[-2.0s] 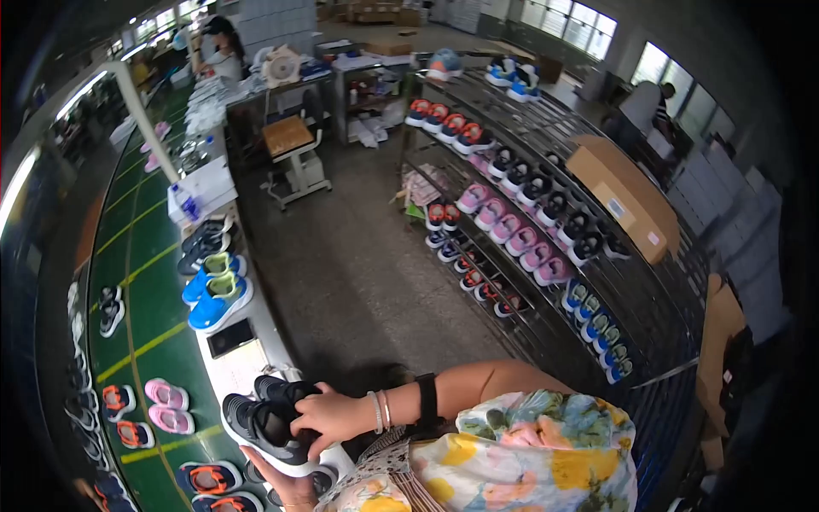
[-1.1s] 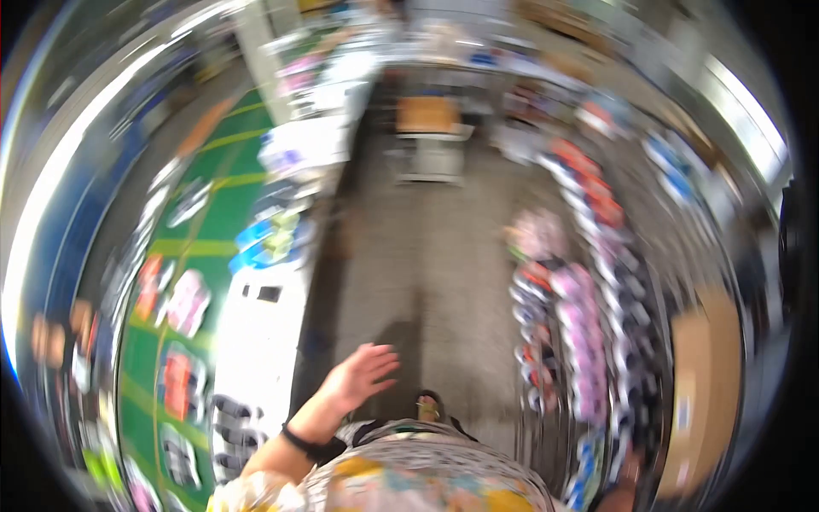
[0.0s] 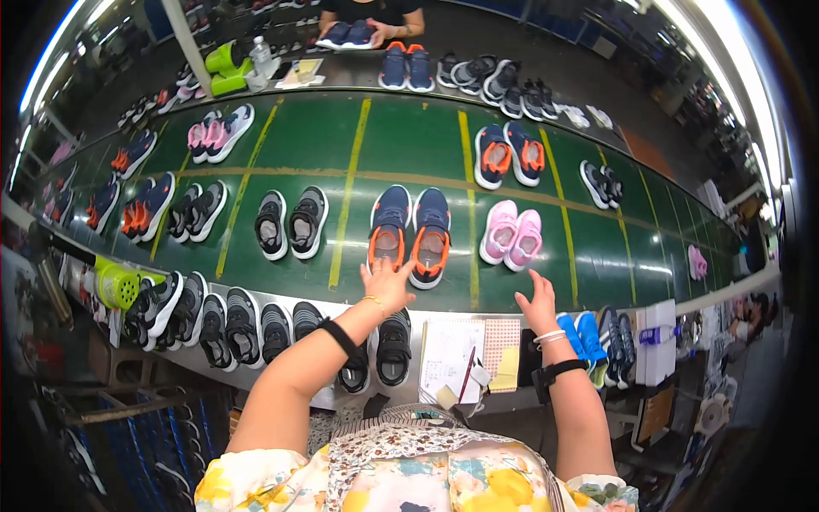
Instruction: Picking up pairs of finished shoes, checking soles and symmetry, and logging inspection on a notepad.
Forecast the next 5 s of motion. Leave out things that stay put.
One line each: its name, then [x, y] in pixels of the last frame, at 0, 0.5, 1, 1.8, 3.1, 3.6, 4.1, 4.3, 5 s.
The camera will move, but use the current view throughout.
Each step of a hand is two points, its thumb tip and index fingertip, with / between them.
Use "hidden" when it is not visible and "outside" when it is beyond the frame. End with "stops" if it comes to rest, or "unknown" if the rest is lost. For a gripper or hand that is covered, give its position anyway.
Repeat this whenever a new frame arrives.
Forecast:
navy and orange sneaker pair: [411, 234] [403, 235] [265, 212] [272, 218] stops
pink sneaker pair: [511, 236] [511, 235] [488, 247] [397, 252] [389, 321] [392, 321] [391, 308] stops
small black sneaker pair: [289, 223] [289, 223] [219, 203] [230, 216] stops
left hand: [412, 298]/[413, 260] [422, 288]/[409, 273] [256, 253]/[250, 235] [368, 275]/[360, 259] [318, 325]/[339, 298] [338, 329]/[344, 290] [324, 303]/[356, 295] [327, 303]/[362, 294] [323, 314]/[371, 295]
right hand: [518, 298]/[532, 272] [494, 265]/[505, 250] [477, 283]/[487, 272] [430, 264]/[428, 248] [460, 332]/[441, 305] [455, 333]/[445, 304] [442, 312]/[408, 313] [434, 312]/[403, 309] [393, 377]/[393, 345]

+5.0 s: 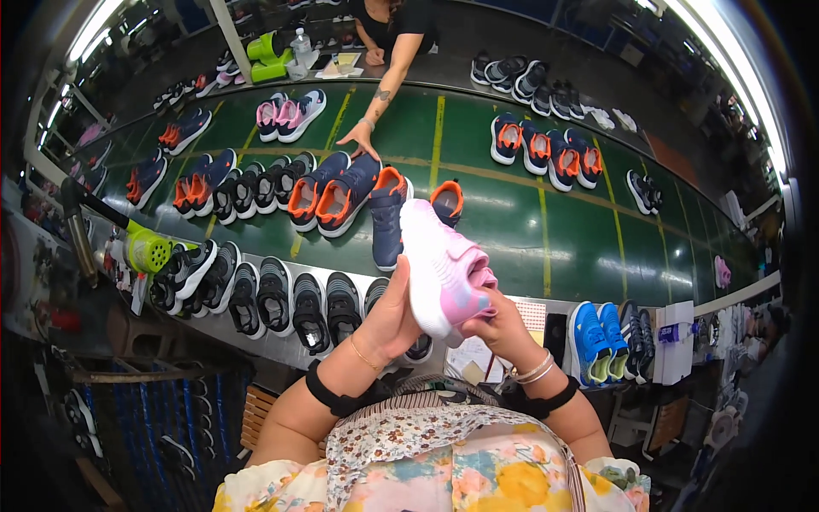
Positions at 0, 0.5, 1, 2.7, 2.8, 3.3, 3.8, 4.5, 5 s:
pink sneaker pair: [445, 269] [489, 257] [532, 231] [545, 221] stops
navy and orange sneaker pair: [403, 212] [403, 212] [424, 226] [421, 217] [416, 221] [185, 414] [140, 451] [139, 444] [139, 444]
left hand: [398, 253]/[438, 248] [363, 258]/[388, 256] [420, 257]/[405, 234] [442, 240]/[429, 233] [429, 223]/[418, 224] [210, 413]/[199, 401] [169, 447]/[159, 450] [201, 440]/[180, 435] [292, 470]/[278, 469]
right hand: [459, 328]/[457, 298] [556, 284]/[507, 263] [535, 262]/[545, 241] [512, 356]/[521, 333] [505, 343]/[510, 312] [424, 322]/[406, 299] [356, 402]/[340, 382] [376, 436]/[369, 412] [405, 378]/[405, 355]

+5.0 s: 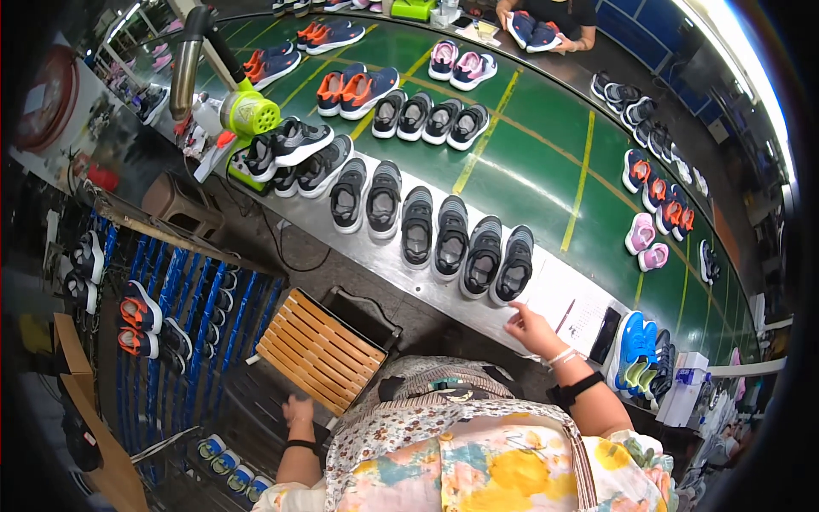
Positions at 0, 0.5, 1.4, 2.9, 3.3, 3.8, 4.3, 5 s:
black striped sneaker pair: [366, 197] [366, 197] [365, 206] [493, 171] [496, 176] [492, 186] [476, 199] [479, 181]
left hand: [313, 400]/[295, 394] [452, 274]/[449, 258] [338, 220]/[328, 200] [433, 190]/[443, 165] [442, 195]/[447, 179] [435, 166]/[463, 166] [404, 178]/[442, 178] [412, 169]/[427, 157]
right hand: [506, 328]/[511, 305] [509, 290]/[523, 270] [406, 219]/[411, 199] [541, 204]/[525, 187] [549, 214]/[530, 195] [554, 201]/[513, 194] [549, 216]/[514, 201] [538, 203]/[531, 180]

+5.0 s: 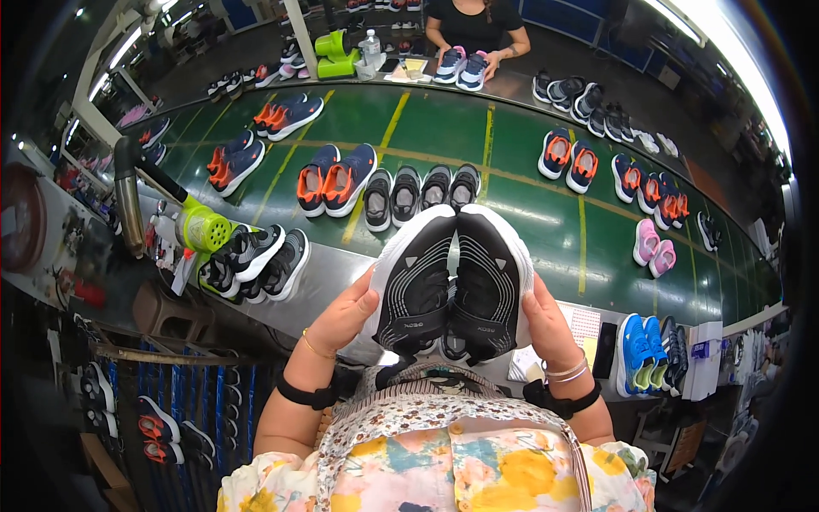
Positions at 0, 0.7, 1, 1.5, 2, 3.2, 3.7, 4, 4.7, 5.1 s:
black striped sneaker pair: [453, 282] [441, 277] [437, 276] [426, 272] [425, 264] [401, 238] [409, 235] [403, 234] stops
left hand: [375, 292]/[392, 263] [390, 271]/[402, 243] [388, 268]/[400, 243] [368, 250]/[392, 242] [373, 256]/[403, 250] [336, 254]/[341, 246] unknown
right hand: [522, 293]/[511, 261] [509, 272]/[499, 251] [506, 268]/[492, 251] [500, 261]/[475, 254] [486, 253]/[452, 247] [496, 255]/[476, 254] [492, 255]/[473, 254] [491, 254]/[473, 253] [486, 256]/[473, 254] [477, 262]/[478, 246]

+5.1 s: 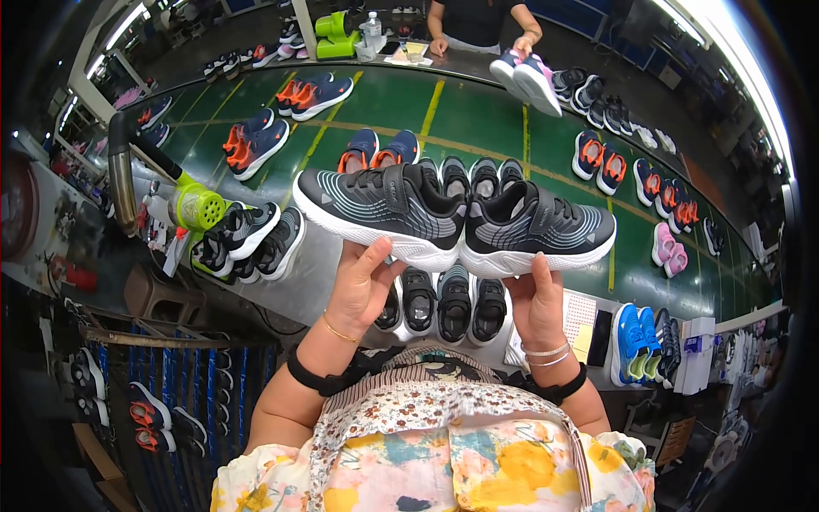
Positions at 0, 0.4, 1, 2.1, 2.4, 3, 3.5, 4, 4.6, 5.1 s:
black striped sneaker pair: [458, 220] [455, 220] [453, 220] [450, 262] [451, 268] [470, 242] [473, 243] [454, 233] [435, 236] [428, 234]
left hand: [381, 238]/[380, 213] [379, 242]/[378, 214] [374, 250]/[380, 212] [357, 246]/[439, 254] [360, 249]/[439, 258] [399, 209]/[457, 233] unknown
right hand: [538, 255]/[535, 238] [535, 258]/[531, 239] [549, 259]/[529, 232] [538, 249]/[457, 254] [538, 254]/[454, 260] [539, 247]/[484, 245] [543, 245]/[485, 244] [521, 240]/[500, 234] [499, 235]/[495, 219] [488, 232]/[487, 213]

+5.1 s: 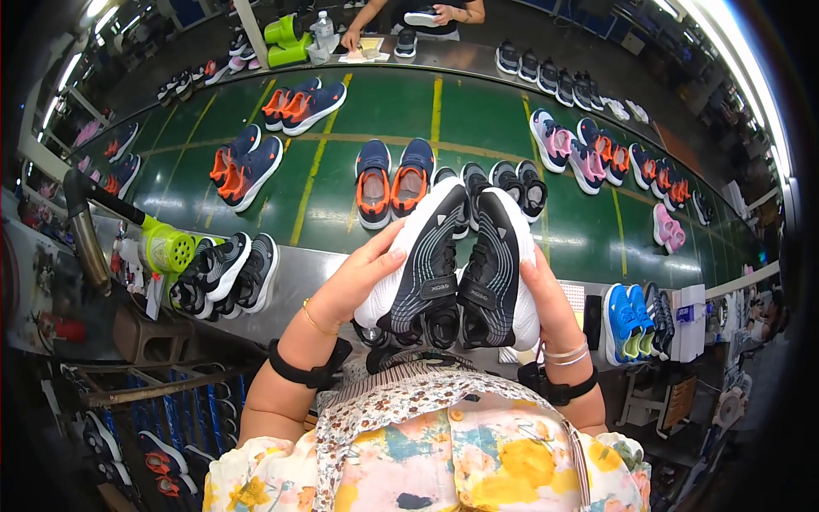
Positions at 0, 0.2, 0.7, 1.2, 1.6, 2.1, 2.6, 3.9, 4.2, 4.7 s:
black striped sneaker pair: [456, 266] [453, 266] [446, 262] [438, 262] [429, 260] [418, 261] [409, 258] [517, 341] [545, 443] outside
left hand: [408, 251]/[415, 220] [403, 252]/[410, 218] [390, 251]/[402, 216] [381, 247]/[397, 218] [371, 245]/[384, 212] [364, 251]/[382, 217] [343, 241]/[377, 219] [379, 225]/[418, 248] [464, 277]/[481, 311] [537, 387]/[534, 405]
right hand: [522, 260]/[510, 232] [521, 258]/[507, 232] [520, 257]/[502, 232] [514, 258]/[497, 230] [506, 255]/[488, 228] [489, 267]/[477, 227] [494, 261]/[465, 232] [546, 422]/[542, 358] outside/[552, 459] outside

